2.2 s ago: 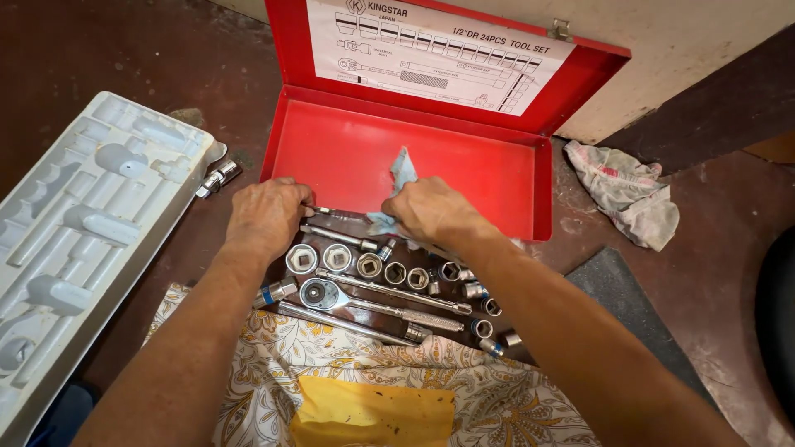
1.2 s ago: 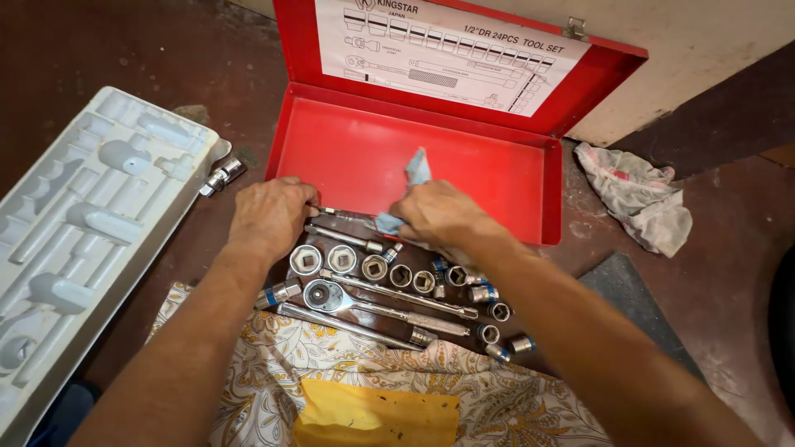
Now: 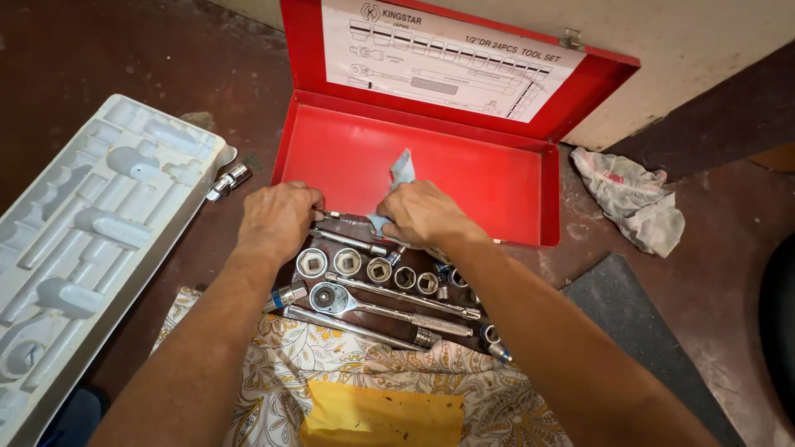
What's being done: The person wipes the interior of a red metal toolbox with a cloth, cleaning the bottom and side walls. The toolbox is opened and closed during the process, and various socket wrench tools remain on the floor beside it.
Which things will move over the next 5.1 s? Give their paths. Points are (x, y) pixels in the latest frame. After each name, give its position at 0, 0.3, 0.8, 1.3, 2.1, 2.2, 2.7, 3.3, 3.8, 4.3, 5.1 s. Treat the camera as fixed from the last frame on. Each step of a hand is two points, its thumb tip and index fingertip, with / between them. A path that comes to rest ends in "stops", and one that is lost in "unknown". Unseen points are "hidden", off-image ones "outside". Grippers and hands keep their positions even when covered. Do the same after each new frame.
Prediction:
stained light blue cloth: (396, 199) (444, 206) (548, 202) (404, 207) (347, 212) (357, 204) (343, 206) (326, 205) (365, 212) (511, 234) (400, 201)
left hand: (314, 208)/(318, 207) (319, 211)/(320, 207) (321, 211)/(320, 208) (316, 210)/(314, 210) (300, 207)/(311, 205) (299, 207)/(308, 206) (297, 204)/(308, 204) (297, 201)/(307, 194) (294, 203)/(307, 193) (335, 211)/(332, 197) (402, 230)/(392, 200)
right hand: (387, 227)/(393, 223) (446, 186)/(441, 188) (568, 184)/(556, 185) (405, 228)/(402, 220) (362, 220)/(364, 208) (347, 222)/(350, 215) (348, 212)/(351, 216) (337, 207)/(337, 207) (354, 195)/(353, 195) (560, 203)/(528, 183) (422, 276)/(438, 215)

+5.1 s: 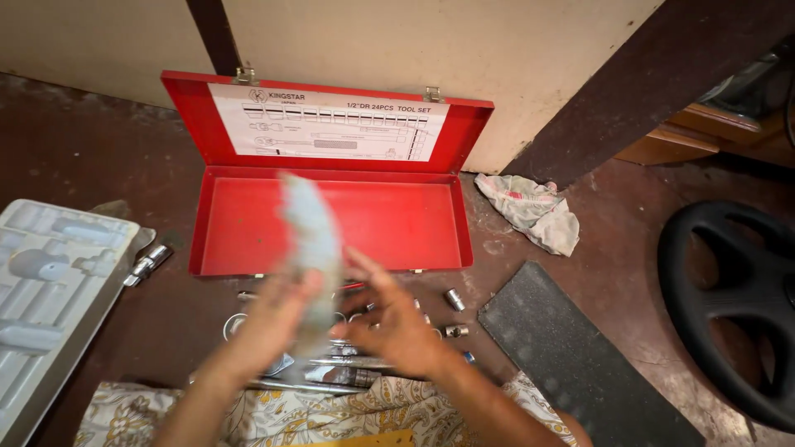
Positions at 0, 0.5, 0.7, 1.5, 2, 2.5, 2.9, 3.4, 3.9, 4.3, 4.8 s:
stained light blue cloth: (313, 255) (418, 201) (365, 196) (202, 233) (320, 202) (440, 276) (438, 304) (354, 322) (360, 357) stops
left hand: (316, 281)/(311, 253) (209, 271)/(177, 237) (197, 271)/(179, 249) (175, 268)/(180, 251) (174, 266)/(179, 251) (184, 260)/(185, 245) (254, 293)/(234, 256) (323, 329)/(330, 306) (289, 294)/(289, 269) (233, 231)/(186, 202) (206, 235)/(193, 223)
right hand: (347, 320)/(354, 259) (432, 223)/(438, 199) (372, 215)/(373, 201) (207, 266)/(202, 221) (325, 209)/(333, 192) (445, 252)/(469, 241) (455, 326)/(433, 286) (419, 361)/(400, 299) (419, 315)/(406, 295) (456, 232)/(473, 205) (462, 232)/(462, 215)

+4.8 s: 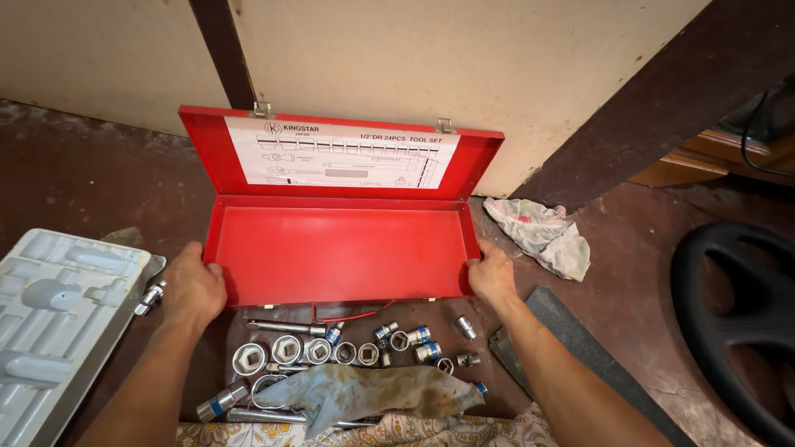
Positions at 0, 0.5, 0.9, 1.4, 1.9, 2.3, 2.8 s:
red metal toolbox: (342, 209) (341, 210) (350, 228) (368, 326) (366, 326) (378, 274) (384, 289)
left hand: (216, 264)/(203, 252) (195, 278)/(183, 264) (185, 290)/(169, 289) (191, 379)/(185, 342) (181, 370)/(181, 333) (202, 331)/(211, 295) (232, 278)/(214, 243)
right hand: (472, 259)/(472, 241) (487, 265)/(485, 245) (506, 269)/(506, 245) (546, 289)/(537, 262) (571, 266)/(567, 247) (580, 228)/(575, 214) (584, 216)/(582, 197)

